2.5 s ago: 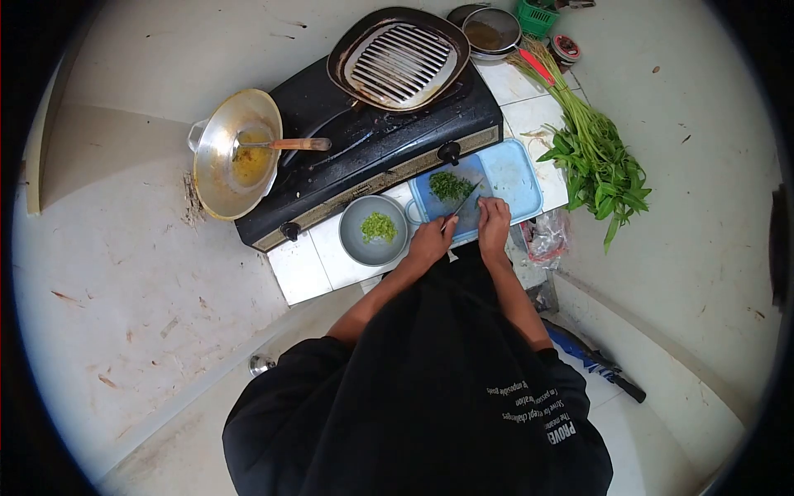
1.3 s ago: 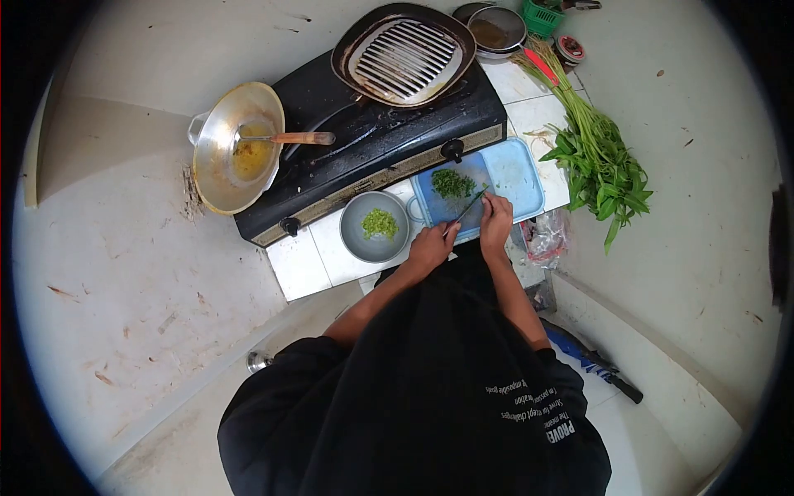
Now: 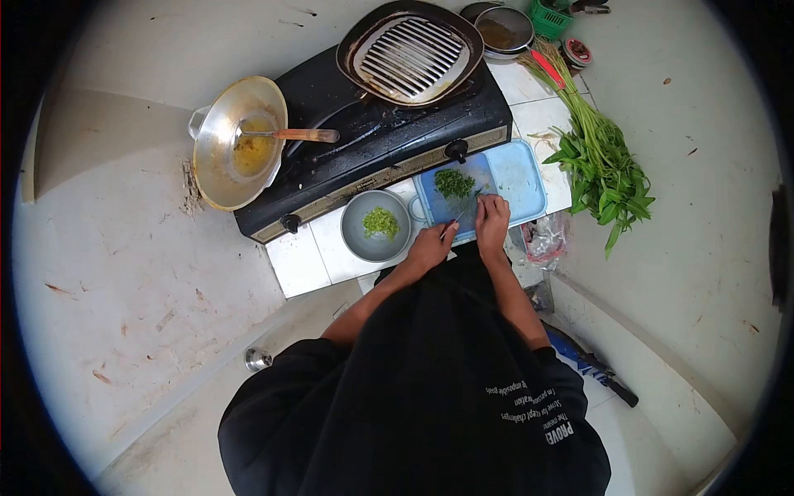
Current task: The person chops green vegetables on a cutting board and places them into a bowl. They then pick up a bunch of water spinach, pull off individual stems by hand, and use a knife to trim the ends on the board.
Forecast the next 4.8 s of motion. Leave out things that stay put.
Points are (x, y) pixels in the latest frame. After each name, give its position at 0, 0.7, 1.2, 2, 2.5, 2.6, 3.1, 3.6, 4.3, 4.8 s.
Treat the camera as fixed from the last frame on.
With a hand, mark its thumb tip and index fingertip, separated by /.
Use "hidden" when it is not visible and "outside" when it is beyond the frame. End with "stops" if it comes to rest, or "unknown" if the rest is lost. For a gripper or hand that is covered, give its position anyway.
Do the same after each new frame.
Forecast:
right hand: (481, 200)/(482, 193) (482, 200)/(481, 195) (483, 199)/(482, 196) (483, 205)/(482, 199) (483, 207)/(482, 199) (482, 208)/(482, 198) (479, 210)/(482, 198) (481, 213)/(483, 199) stops

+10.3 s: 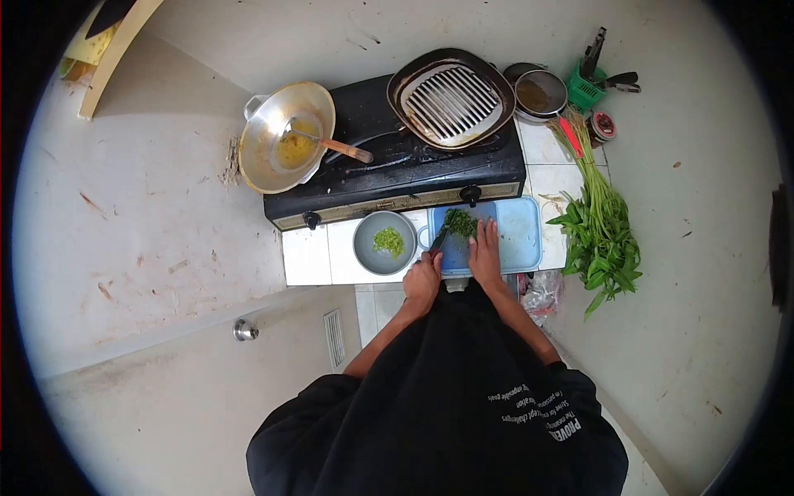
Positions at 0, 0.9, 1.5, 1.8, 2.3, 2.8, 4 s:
left hand: (438, 253)/(427, 260) (440, 265)/(426, 269) (444, 257)/(435, 265) (447, 257)/(437, 264) (446, 263)/(441, 269) (442, 254)/(436, 261) (443, 265)/(438, 269)
right hand: (473, 235)/(482, 217) (471, 225)/(471, 215) (469, 232)/(473, 213) (463, 229)/(475, 209) (465, 226)/(472, 206) (470, 225)/(475, 206) (466, 230)/(465, 213)

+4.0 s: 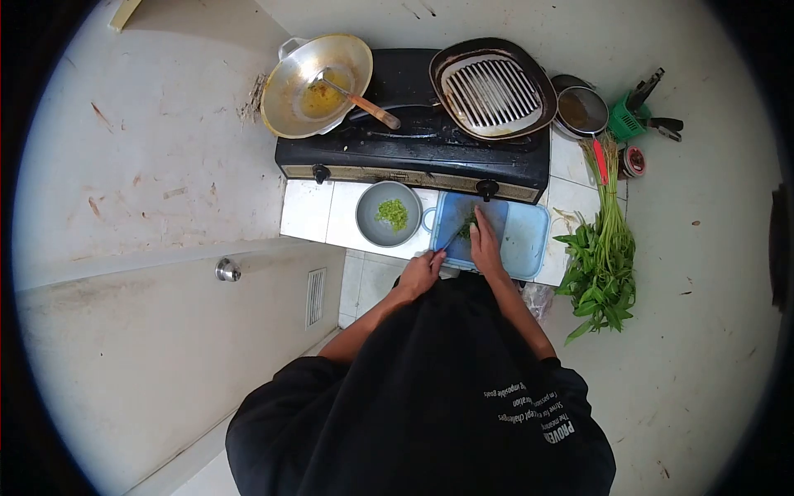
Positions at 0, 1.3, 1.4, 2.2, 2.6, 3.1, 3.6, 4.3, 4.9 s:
knife with red handle: (448, 243) (435, 236) (437, 236) (390, 236) (401, 230) (427, 226) (472, 230) (533, 241) (556, 250)
pile of chopped dark green leaves: (469, 226) (486, 223) (492, 224) (389, 216) stops
left hand: (442, 252)/(435, 254) (440, 245)/(431, 251) (442, 244)/(434, 250) (432, 252)/(425, 257) (431, 253)/(429, 250) (439, 254)/(438, 246) (456, 243)/(458, 226) (484, 233)/(483, 218) (605, 243)/(593, 244)
right hand: (474, 223)/(478, 205) (481, 217)/(476, 205) (489, 212)/(487, 201) (384, 204)/(379, 198) (376, 210)/(377, 207) (385, 214)/(387, 215) (415, 201)/(411, 195) (606, 249)/(613, 244) (605, 250)/(609, 252)

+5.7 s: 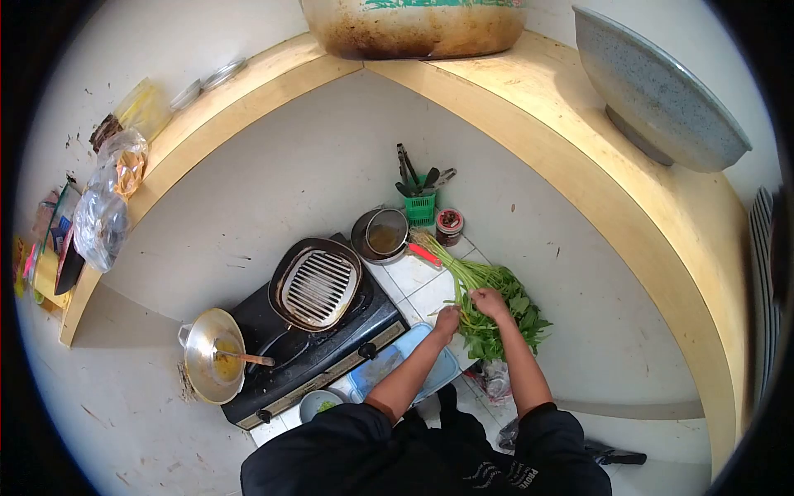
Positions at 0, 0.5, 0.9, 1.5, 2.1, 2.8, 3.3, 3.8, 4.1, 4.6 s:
single water spinach stem: hidden hidden hidden hidden hidden (474, 332) (396, 353) (371, 376) (374, 382) (382, 386)
left hand: (459, 301)/(464, 308) (442, 293)/(452, 296) (458, 313)/(465, 317) (485, 325)/(486, 331) (488, 321)/(490, 326) (480, 359)/(476, 361) (391, 362)/(394, 365) (363, 371)/(360, 365) (390, 355)/(387, 349) (472, 323)/(470, 320)
right hand: (469, 287)/(475, 299) (467, 293)/(470, 297) (472, 293)/(476, 292) (453, 270)/(460, 263) (455, 259)/(465, 263) (454, 258)/(465, 264) (452, 261)/(464, 265) (463, 264)/(469, 259) (482, 275)/(483, 272) (486, 288)/(490, 284)

